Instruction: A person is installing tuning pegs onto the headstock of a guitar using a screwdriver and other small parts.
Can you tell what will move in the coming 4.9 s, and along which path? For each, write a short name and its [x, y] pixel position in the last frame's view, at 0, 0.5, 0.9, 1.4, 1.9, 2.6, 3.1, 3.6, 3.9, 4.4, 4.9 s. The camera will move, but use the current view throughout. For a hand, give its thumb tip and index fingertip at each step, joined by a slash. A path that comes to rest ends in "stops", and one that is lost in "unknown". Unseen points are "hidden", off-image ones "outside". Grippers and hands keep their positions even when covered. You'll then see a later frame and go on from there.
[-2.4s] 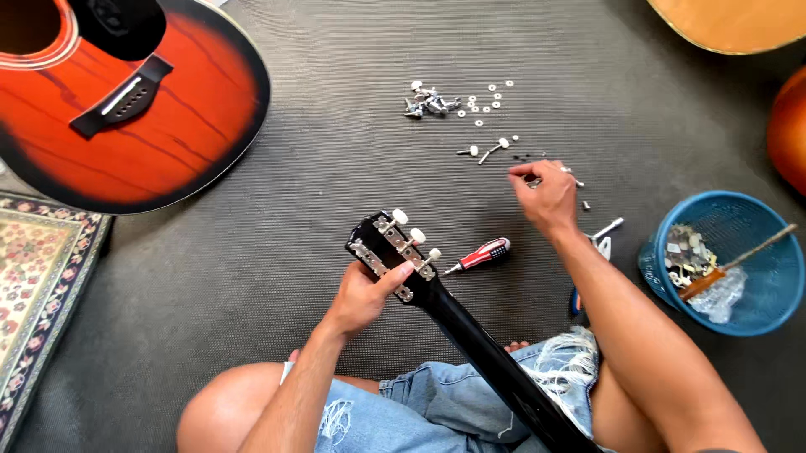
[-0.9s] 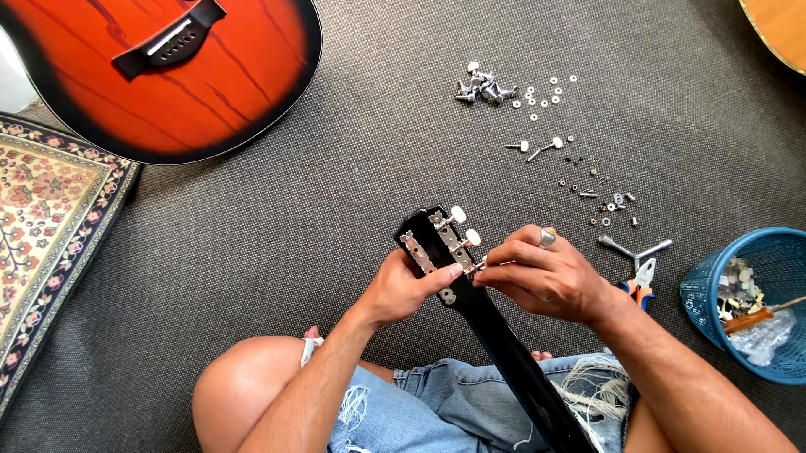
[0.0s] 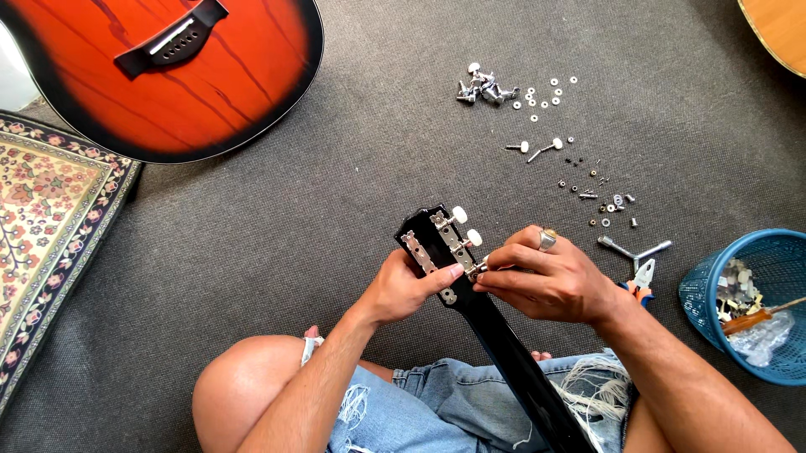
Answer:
black guitar: [487, 322] [489, 323] [488, 322] [487, 322] [488, 323] [488, 323] [489, 324] [493, 327] [492, 331] [488, 344] [491, 343]
stars-and-stripes screwdriver: [522, 260] [522, 260] [522, 260] [522, 260] [522, 260] [522, 260] [522, 260] [522, 260] [514, 264] [548, 239] [546, 303]
right hand: [483, 280]/[485, 283] [484, 279]/[484, 281] [483, 277]/[482, 279] [484, 281]/[484, 280] [483, 281]/[487, 280] [481, 280]/[485, 279] [481, 283]/[484, 281] [539, 215]/[545, 213] [526, 272]/[519, 257] [549, 255]/[547, 221] [544, 306]/[600, 260]

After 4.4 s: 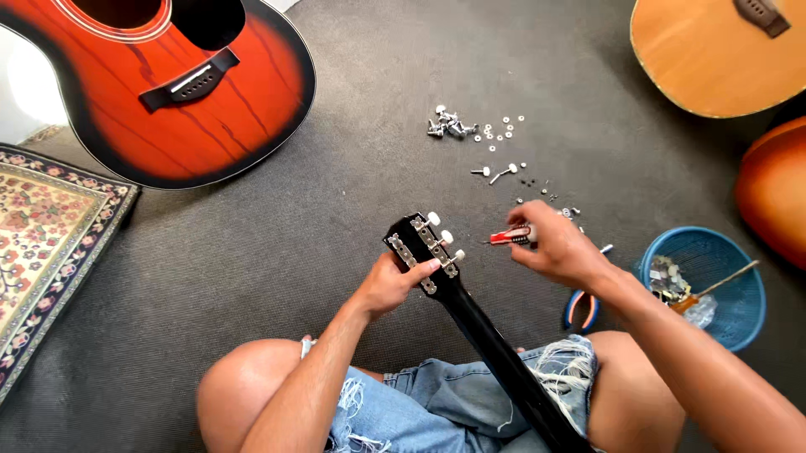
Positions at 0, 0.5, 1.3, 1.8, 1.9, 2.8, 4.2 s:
stars-and-stripes screwdriver: [513, 235] [510, 272] [490, 263] [475, 274] [473, 276] [445, 279] [464, 275]
left hand: [456, 255]/[456, 238] [450, 261]/[445, 246] [441, 263]/[440, 252] [449, 258]/[448, 244] [452, 255]/[452, 243] [450, 255]/[451, 244] [438, 263]/[446, 246]
right hand: [515, 249]/[511, 222] [513, 275]/[550, 234] [488, 272]/[511, 236] [472, 284]/[487, 256] [467, 283]/[481, 260] [462, 270]/[469, 252] [469, 277]/[475, 245]

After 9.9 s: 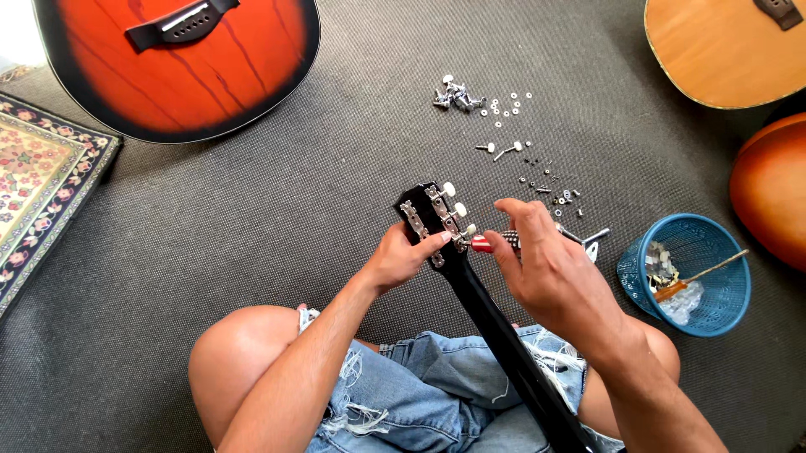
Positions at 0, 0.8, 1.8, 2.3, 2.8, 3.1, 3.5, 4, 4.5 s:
right hand: [489, 242]/[499, 208] [489, 260]/[488, 219] [478, 249]/[489, 225] [479, 255]/[488, 225] [483, 261]/[485, 224] [482, 261]/[486, 228] [487, 249]/[499, 216] [478, 249]/[493, 222] [488, 258]/[494, 224]

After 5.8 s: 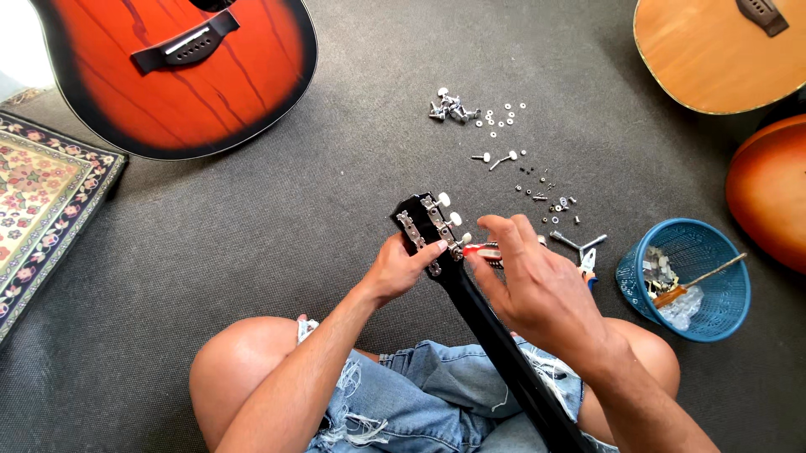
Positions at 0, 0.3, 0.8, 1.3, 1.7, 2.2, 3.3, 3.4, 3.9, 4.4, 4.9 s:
stars-and-stripes screwdriver: [484, 253] [484, 254] [481, 254] [481, 256] [492, 252] [522, 228] hidden hidden hidden hidden hidden
left hand: [443, 243]/[448, 231] [449, 244]/[445, 235] [450, 243]/[447, 236] [450, 246]/[448, 238] [452, 246]/[446, 235] [468, 248]/[468, 223] [450, 246]/[447, 226] [447, 247]/[446, 224] [450, 244]/[451, 222] stops
right hand: [471, 264]/[483, 227] [472, 256]/[478, 227] [474, 261]/[479, 235] [476, 267]/[477, 240] [485, 260]/[486, 230] [518, 231]/[523, 221] [467, 231]/[474, 254] [466, 231]/[473, 251] [468, 235]/[464, 248] [472, 235]/[463, 249] [474, 208]/[458, 214]

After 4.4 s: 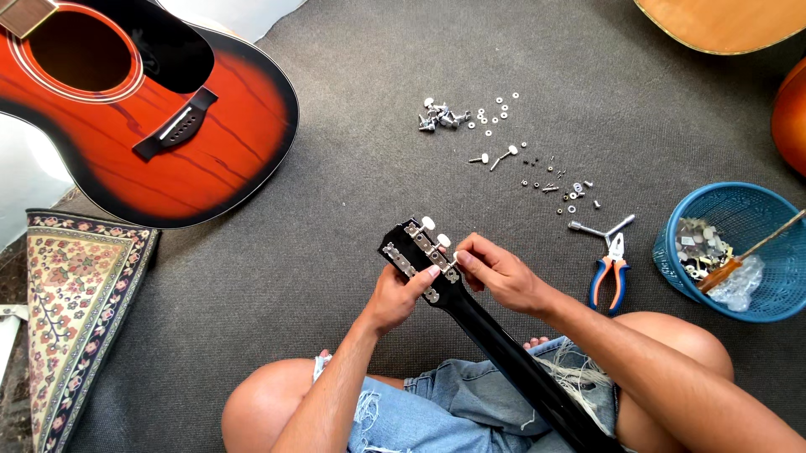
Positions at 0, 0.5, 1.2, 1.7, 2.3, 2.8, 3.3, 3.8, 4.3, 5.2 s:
left hand: [441, 269]/[441, 245] [441, 267]/[441, 241] [434, 265]/[434, 250] [435, 264]/[435, 252] [439, 267]/[437, 257] [436, 267]/[433, 255] [442, 263]/[441, 251] [432, 271]/[432, 230] [392, 261]/[394, 282] [368, 245]/[386, 221]
right hand: [462, 254]/[457, 269] [453, 229]/[442, 236] [437, 228]/[442, 246] [420, 219]/[417, 226] [415, 211]/[423, 230] [417, 215]/[419, 229] [461, 276]/[461, 248] [525, 412]/[525, 345] stops

